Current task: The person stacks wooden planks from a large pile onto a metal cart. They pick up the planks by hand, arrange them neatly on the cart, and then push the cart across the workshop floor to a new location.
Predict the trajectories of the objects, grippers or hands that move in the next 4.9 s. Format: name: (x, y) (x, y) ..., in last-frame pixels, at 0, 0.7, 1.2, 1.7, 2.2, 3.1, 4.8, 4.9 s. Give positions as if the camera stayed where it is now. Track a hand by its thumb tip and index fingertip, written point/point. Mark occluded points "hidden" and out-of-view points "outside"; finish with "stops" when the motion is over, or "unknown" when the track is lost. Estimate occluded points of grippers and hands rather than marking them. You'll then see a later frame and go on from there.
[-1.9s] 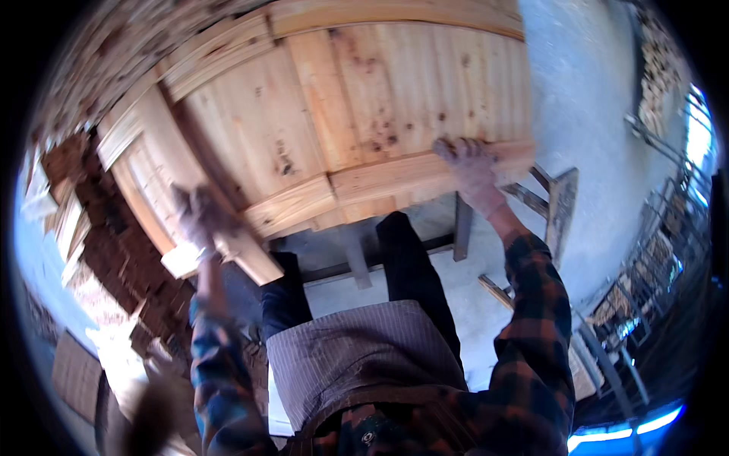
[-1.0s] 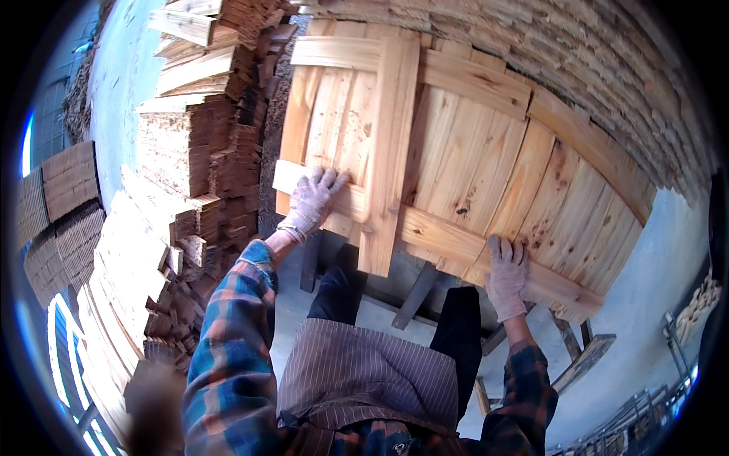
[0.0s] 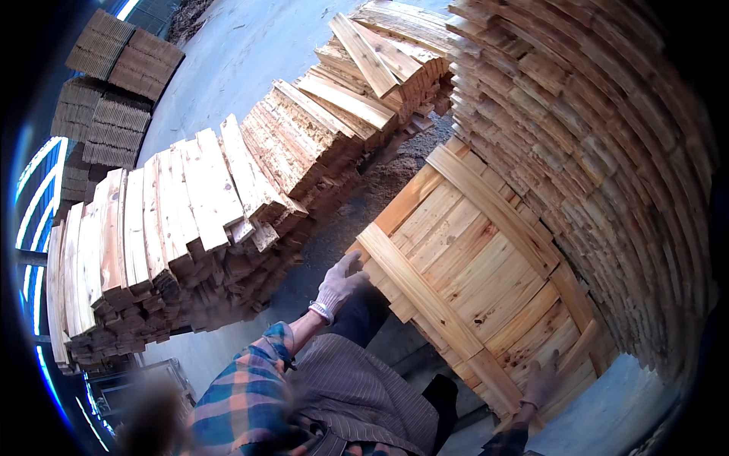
bundle of knotty planks: (371, 52) (371, 52) (371, 52) (371, 52) (373, 67) (351, 81) (439, 238) (452, 250)
left hand: (363, 276)/(356, 254) (340, 180)/(320, 146) (339, 153)/(333, 123) (345, 100)/(334, 95) (375, 104)/(374, 87) (341, 102)/(340, 95) (392, 250)/(402, 236) (401, 245)/(408, 235)
right hand: (534, 365)/(556, 349) (353, 163)/(350, 126) (352, 151)/(350, 127) (409, 88)/(422, 60) (403, 84)/(421, 76) (385, 95)/(408, 99) (470, 302)/(460, 291) (481, 312)/(475, 298)

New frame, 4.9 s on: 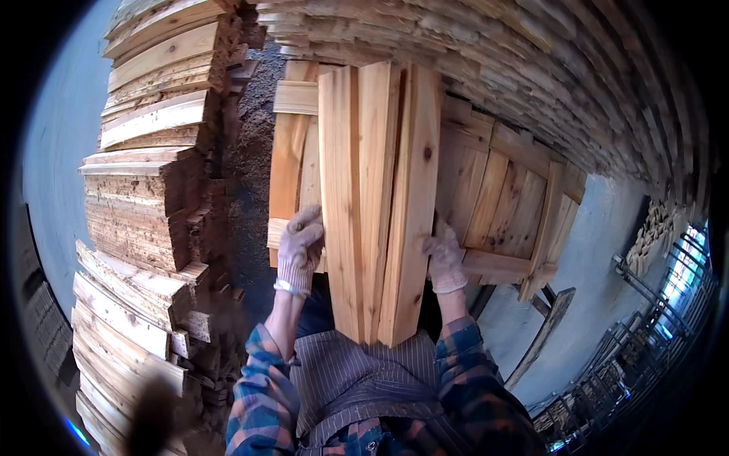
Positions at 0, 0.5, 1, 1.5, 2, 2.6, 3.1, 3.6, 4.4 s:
single wooden plank: (546, 230) (546, 230) (546, 230) (546, 230) (546, 230) (546, 230) (546, 230) (546, 230) (550, 216)
bundle of knotty planks: (378, 199) (392, 201) (407, 201) (399, 198) (394, 197) (377, 187) (377, 187) (389, 189) (389, 184)
left hand: (320, 230)/(316, 208) (357, 202)/(322, 177) (374, 229)/(334, 191) (369, 219)/(345, 187) (356, 210)/(326, 190) (279, 172)/(269, 166) (256, 162)/(257, 159) (256, 163)/(254, 157) (349, 264)/(334, 248)
right hand: (448, 238)/(428, 222) (443, 225)/(434, 222) (477, 242)/(474, 235) (465, 230)/(461, 228) (487, 235)/(483, 234) (454, 227)/(453, 220) (447, 229)/(490, 205) (476, 221)/(503, 205) (530, 245)/(554, 225)

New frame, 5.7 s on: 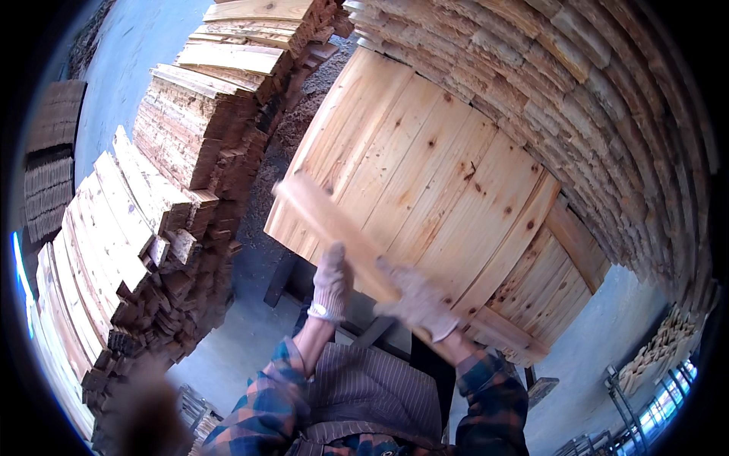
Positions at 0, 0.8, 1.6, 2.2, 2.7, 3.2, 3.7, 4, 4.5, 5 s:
single wooden plank: (351, 249) (413, 109) hidden hidden (439, 123) stops
pair of pale planks: (230, 57) (230, 57) (220, 46) (253, 36) (217, 57) (247, 79) (356, 210) (533, 291) (528, 287) (529, 278)
left hand: (342, 248)/(336, 231) (359, 182)/(335, 156) (213, 88)/(190, 91) (218, 87)/(191, 90) (215, 90)/(189, 92) (209, 135)/(211, 133) (332, 260)/(332, 243) (498, 309)/(496, 297) (487, 292)/(492, 262) (473, 296)/(482, 260)
right hand: (379, 309)/(380, 260) (436, 146)/(436, 111) (265, 51)/(274, 17) (312, 23)/(331, 14) (255, 84)/(271, 78) (285, 148)/(294, 146) (380, 281)/(400, 244) (515, 307)/(520, 297) (520, 308)/(519, 302) (520, 298)/(522, 289)

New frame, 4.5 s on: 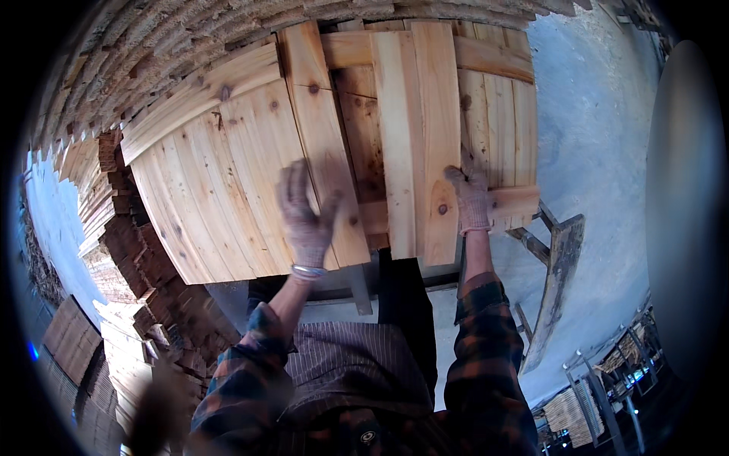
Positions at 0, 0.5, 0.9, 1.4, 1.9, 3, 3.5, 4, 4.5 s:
pair of pale planks: (418, 142) (390, 135) (381, 137) hidden hidden hidden hidden (389, 134) (389, 134)
bundle of rough planks: (104, 245) (104, 245) (104, 245) (104, 245) (100, 248) (109, 239) (112, 264) (150, 269) (461, 164)
left hand: (346, 193)/(315, 161) (351, 204)/(317, 166) (336, 209)/(306, 172) (127, 257)/(109, 271) (121, 248)/(100, 244) (124, 251)/(138, 256) (144, 291)/(155, 272) (173, 302)/(177, 291) (421, 207)/(419, 201)
right hand: (451, 169)/(448, 162) (426, 160)/(425, 148) (424, 157)/(442, 137) (137, 227)/(116, 197) (118, 226)/(104, 222) (123, 211)/(120, 190) (102, 261)/(123, 228) (132, 283)/(149, 231) (511, 189)/(510, 166)

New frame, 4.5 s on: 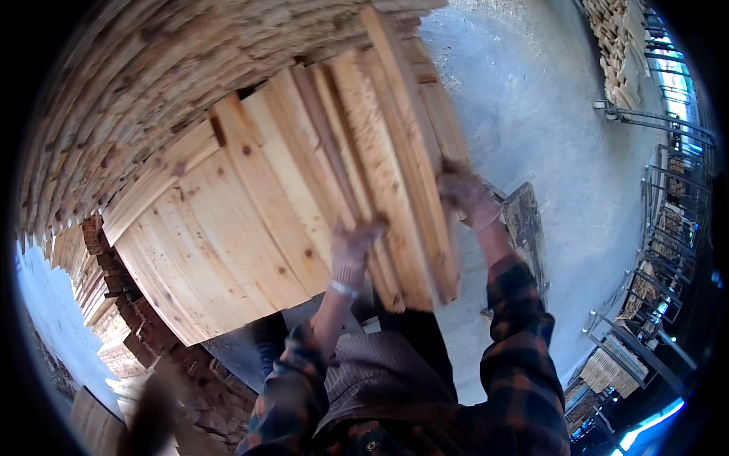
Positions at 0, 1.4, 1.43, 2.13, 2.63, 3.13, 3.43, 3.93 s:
bundle of rough planks: (382, 177) (404, 149) (404, 149) (395, 148) (394, 157) (401, 143) stops
flat wooden plank: hidden (298, 205) (297, 205) (293, 207) (291, 210) (299, 210) (224, 238) (214, 240)
narrow wooden plank: hidden hidden hidden (384, 140) (399, 170) (400, 143) (446, 255) (410, 271)
left hand: (363, 224)/(361, 220) (307, 232)/(301, 227) (304, 232)/(299, 227) (295, 240)/(292, 229) (297, 237)/(294, 231) (301, 235)/(296, 225) (235, 266)/(230, 255) (217, 264)/(216, 257)
right hand: (437, 183)/(435, 163) (446, 159)/(442, 129) (446, 159)/(444, 129) (398, 191)/(416, 146) (443, 139)/(447, 124) (402, 173)/(423, 131) (436, 260)/(453, 237) (416, 276)/(425, 265)

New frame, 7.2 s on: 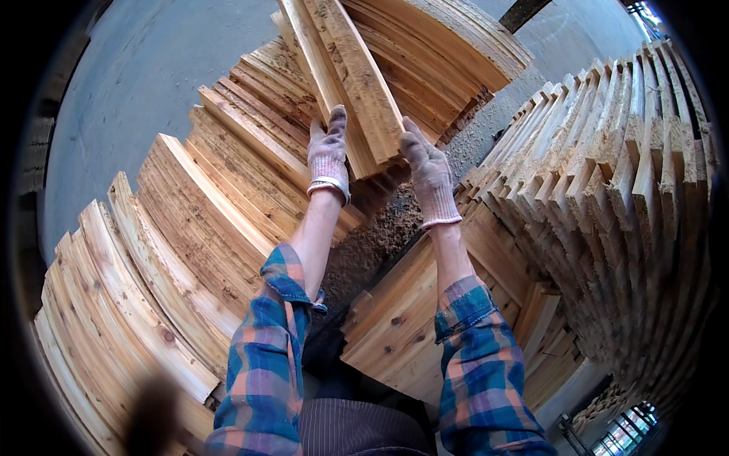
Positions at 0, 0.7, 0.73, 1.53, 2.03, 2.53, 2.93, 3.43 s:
bundle of light planks: (342, 85) (390, 257) (394, 278) (448, 370) (350, 408) (355, 404) (423, 375) (466, 351)
smooth wooden plank: hidden hidden hidden (515, 416) (453, 395) (448, 401) (529, 438) (529, 438)
wide wooden plank: hidden hidden hidden hidden hidden hidden (441, 380) (541, 374)
left hand: (326, 123)/(321, 109) (373, 329)/(374, 297) (366, 331)/(375, 305) (412, 405)/(415, 385) (338, 435)/(361, 396) (346, 421)/(353, 386) (405, 392)/(406, 393) (467, 354)/(451, 338)
right hand: (403, 136)/(401, 123) (428, 339)/(409, 314) (435, 335)/(413, 314) (442, 434)/(480, 402) (425, 396)/(433, 377) (419, 386)/(415, 374) (438, 424)/(475, 383) (520, 412)/(543, 391)

